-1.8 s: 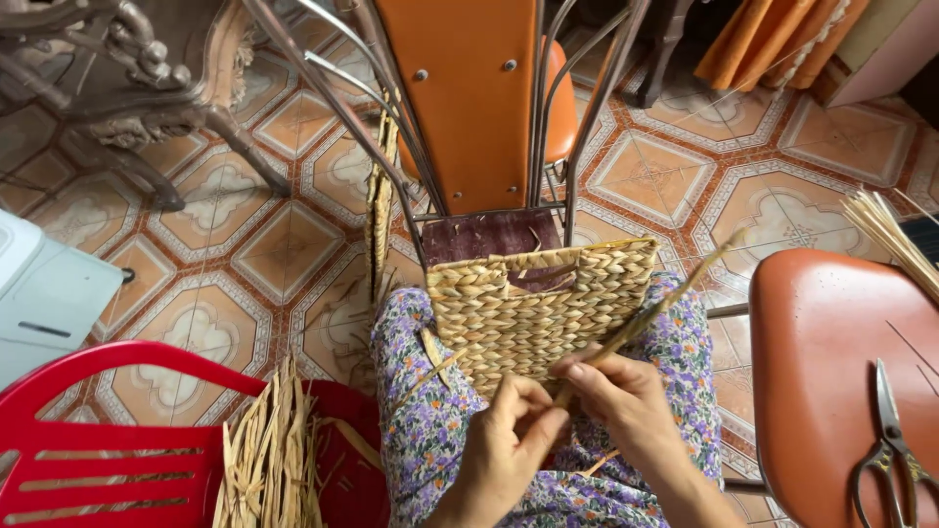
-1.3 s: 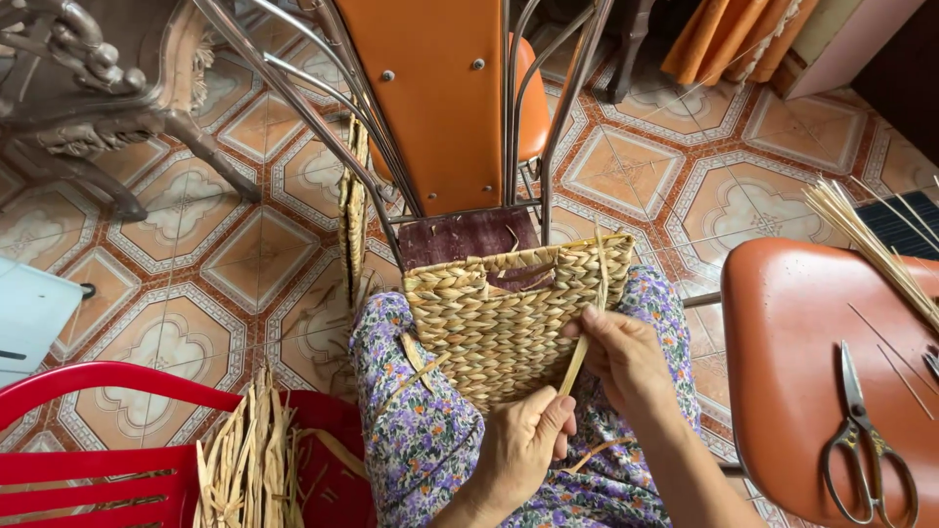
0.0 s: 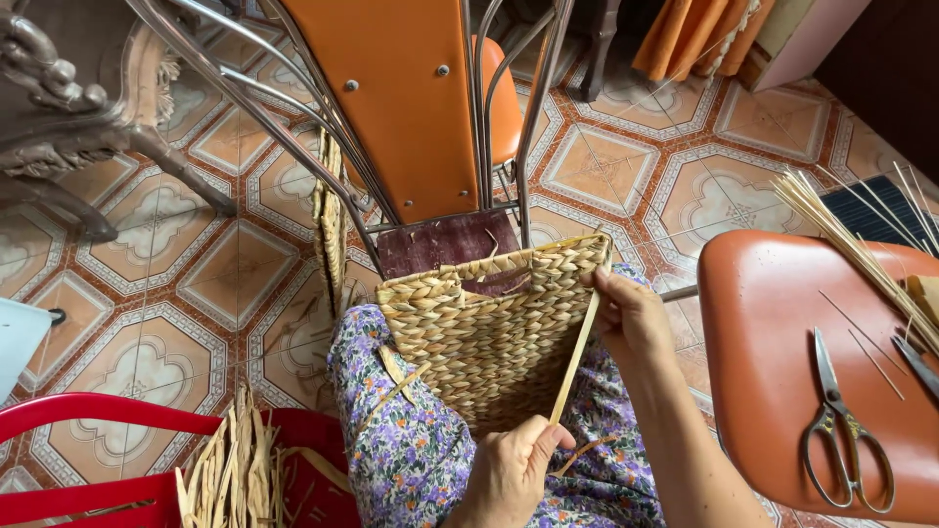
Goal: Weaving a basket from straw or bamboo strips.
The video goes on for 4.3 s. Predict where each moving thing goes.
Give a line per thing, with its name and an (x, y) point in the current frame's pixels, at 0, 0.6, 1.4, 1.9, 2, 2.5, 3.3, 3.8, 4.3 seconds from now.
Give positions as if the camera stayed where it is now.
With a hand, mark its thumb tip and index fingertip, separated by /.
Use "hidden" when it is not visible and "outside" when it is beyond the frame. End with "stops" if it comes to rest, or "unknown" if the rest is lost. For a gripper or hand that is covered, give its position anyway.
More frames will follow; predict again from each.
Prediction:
long flat straw strip: (580, 349) (607, 349) (619, 411) (636, 331) (628, 333) (607, 337) (608, 329) (599, 310) (604, 304)
left hand: (558, 424)/(560, 441) (566, 435)/(574, 452) (586, 354)/(574, 356) (548, 256)/(542, 250) (548, 261)/(543, 257) (535, 267)/(537, 264) (544, 253)/(550, 251) (530, 249)/(529, 239) (528, 267)/(519, 263)
right hand: (604, 271)/(588, 282) (667, 243)/(647, 249) (589, 378)/(584, 385) (592, 281)/(590, 280) (579, 276)/(581, 276) (560, 272)/(558, 253) (556, 268)/(562, 258) (544, 248)/(540, 247) (531, 248)/(525, 249)

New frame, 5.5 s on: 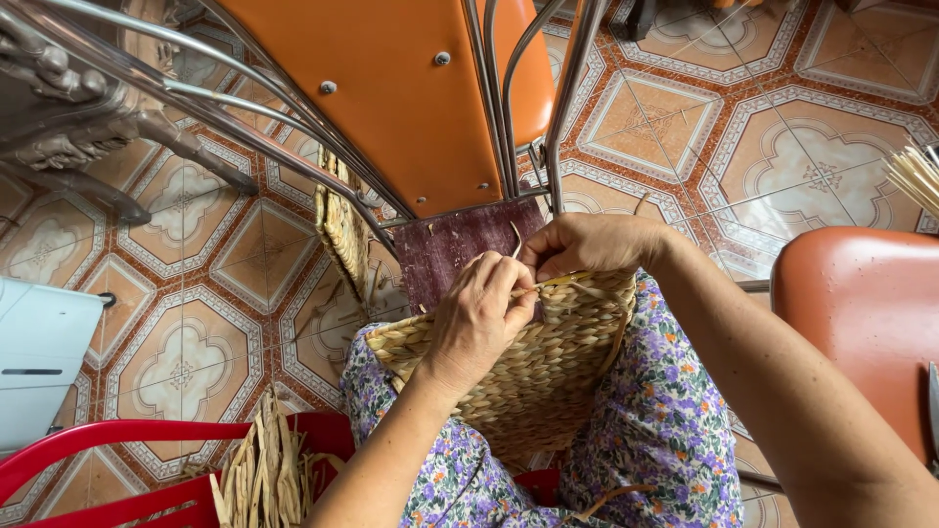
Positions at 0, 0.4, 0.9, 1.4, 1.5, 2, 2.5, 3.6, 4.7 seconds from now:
long flat straw strip: (609, 311) (612, 310) (614, 311) (612, 308) (612, 306) (604, 306) (601, 303) (550, 147) (576, 177)
left hand: (530, 291)/(520, 285) (536, 298)/(538, 283) (533, 283)/(526, 290) (533, 292)/(535, 287) (535, 293)/(537, 292) (524, 281)/(515, 287) (525, 288)/(529, 276) (546, 265)/(541, 271) (549, 279)/(538, 274)
right hand: (537, 285)/(524, 284) (537, 282)/(534, 274) (537, 279)/(530, 273) (536, 279)/(534, 273) (536, 279)/(534, 273) (613, 244)/(616, 238) (597, 303)/(609, 285) (548, 123)/(556, 78) (586, 160)/(577, 179)

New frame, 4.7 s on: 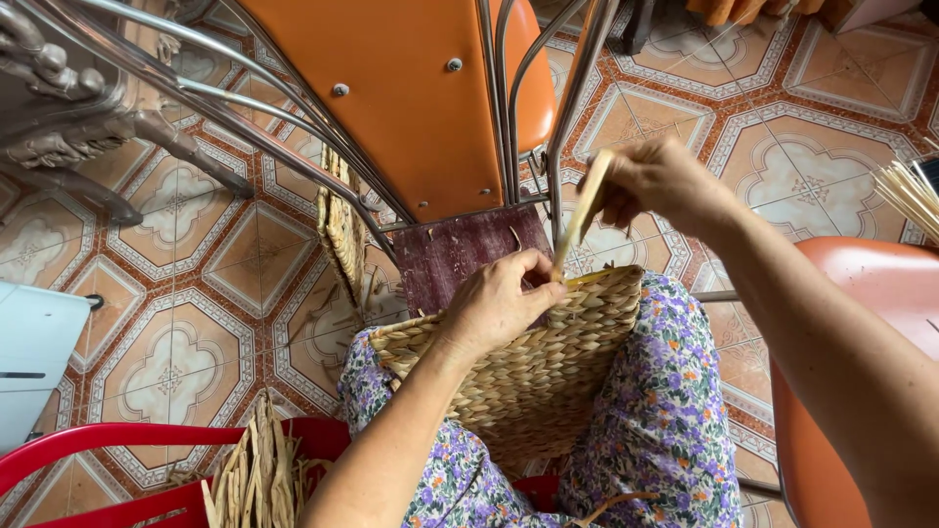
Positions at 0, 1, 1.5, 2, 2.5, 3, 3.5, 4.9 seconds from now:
long flat straw strip: (590, 188) (559, 237) (563, 252) (609, 388) (621, 192) (563, 239) stops
left hand: (561, 291)/(549, 285) (560, 284)/(550, 278) (558, 273)/(552, 285) (562, 280)/(548, 289) (563, 297)/(566, 282) (568, 275)/(555, 281) (562, 277)/(550, 283) (552, 271)/(546, 268)
right hand: (600, 172)/(590, 190) (556, 276)/(555, 268) (572, 309)/(573, 288) (606, 349)/(572, 331) (589, 251)/(582, 241) (581, 328)/(606, 304) (573, 318)/(593, 296) (576, 285)/(579, 267)

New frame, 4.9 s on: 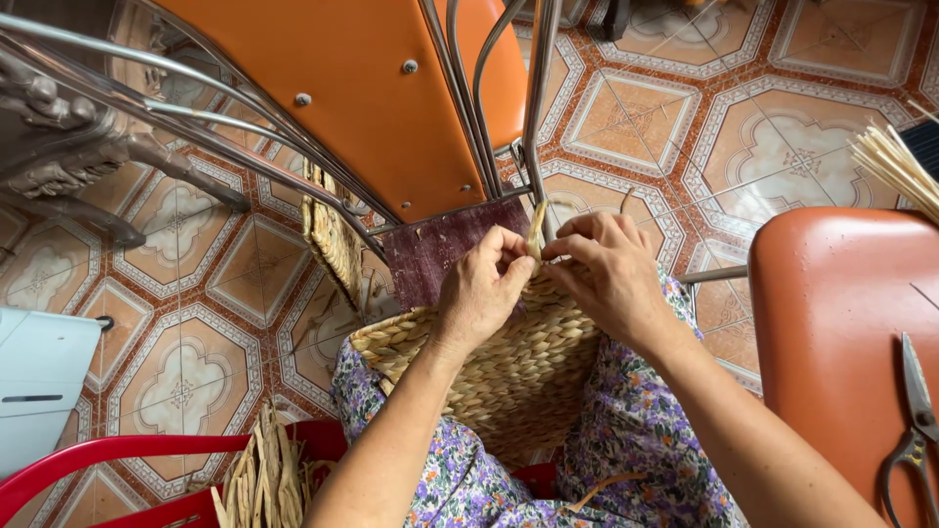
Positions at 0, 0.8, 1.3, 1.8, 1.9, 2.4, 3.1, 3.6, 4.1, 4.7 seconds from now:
long flat straw strip: (537, 227) (547, 247) (562, 200) (560, 207) (558, 206) (553, 236) (576, 336) (672, 270) (581, 361) (552, 217)
left hand: (528, 258)/(523, 256) (534, 261)/(533, 267) (541, 276)/(541, 272) (557, 283)/(539, 273) (556, 282)/(536, 270) (550, 285)/(537, 270) (538, 266)/(533, 275) (532, 274)/(528, 272) (541, 278)/(543, 270) (548, 267)/(539, 271)
right hand: (552, 270)/(554, 251) (561, 240)/(549, 231) (572, 167)/(566, 158) (556, 193)/(550, 199) (551, 204)/(545, 211) (546, 252)/(547, 248) (602, 367)/(597, 359) (604, 306)/(591, 286) (566, 325)/(562, 312) (556, 188)/(550, 177)

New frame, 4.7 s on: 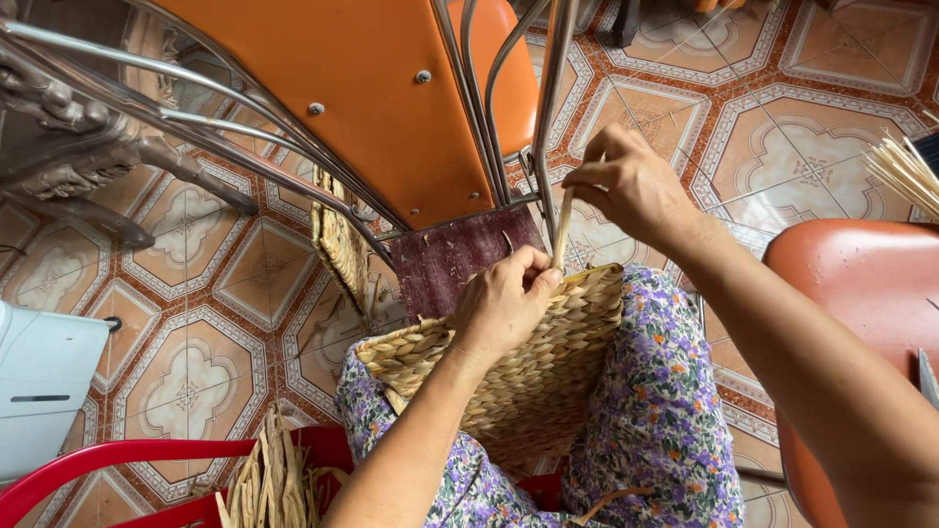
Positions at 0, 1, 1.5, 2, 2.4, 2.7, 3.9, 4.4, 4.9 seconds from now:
long flat straw strip: (563, 223) (558, 234) (563, 249) (608, 352) (673, 306) (573, 187) (564, 243) stops
left hand: (559, 273)/(549, 276) (562, 277)/(547, 280) (559, 265)/(550, 277) (565, 271)/(549, 282) (562, 293)/(559, 276) (567, 283)/(572, 277) (583, 287)/(556, 262) (570, 289)/(563, 278) (562, 266)/(566, 273)
right hand: (568, 194)/(562, 182) (553, 242)/(550, 249) (574, 299)/(573, 276) (600, 326)/(575, 303) (636, 303)/(623, 288) (571, 216)/(580, 149) (569, 227)/(564, 231) (570, 248)/(565, 245) (590, 295)/(586, 271)

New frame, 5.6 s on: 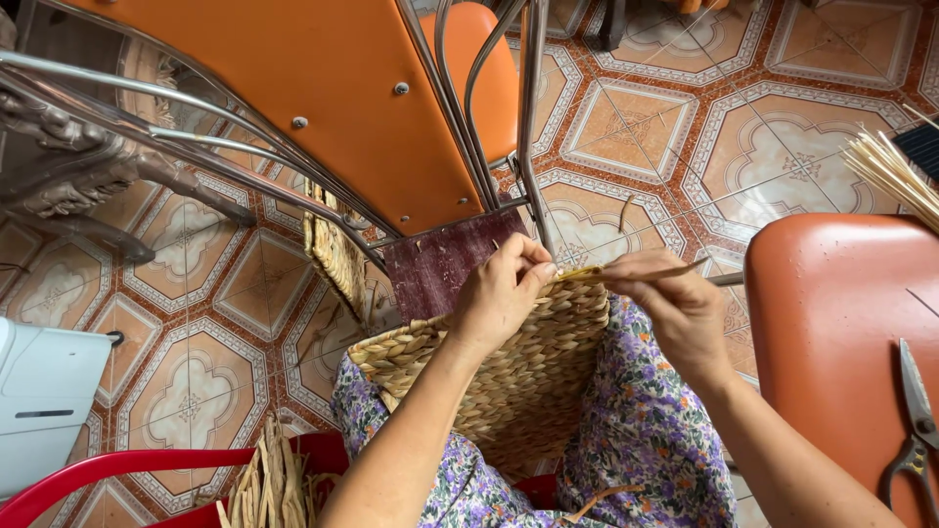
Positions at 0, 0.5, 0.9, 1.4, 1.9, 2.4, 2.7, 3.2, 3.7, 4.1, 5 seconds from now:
long flat straw strip: (638, 274) (609, 306) (554, 203) (570, 233) (566, 246) (568, 256) (627, 286) (659, 278) (560, 214) (578, 234) (571, 255)
left hand: (551, 268)/(544, 270) (568, 288)/(572, 273) (569, 266)/(563, 273) (571, 285)/(557, 281) (573, 280)/(554, 264) (564, 257)/(559, 265) (567, 262)/(553, 266) (569, 284)/(570, 274) (568, 265)/(564, 279) (583, 276)/(574, 271) (577, 263)/(567, 278)
right hand: (618, 293)/(606, 283) (592, 286)/(583, 275) (558, 204)/(546, 178) (574, 206)/(566, 206) (562, 248)/(554, 250) (578, 295)/(576, 271) (661, 298)/(661, 284) (635, 284)/(621, 273) (566, 219)/(548, 190) (591, 211)/(580, 208) (606, 271)/(595, 247)

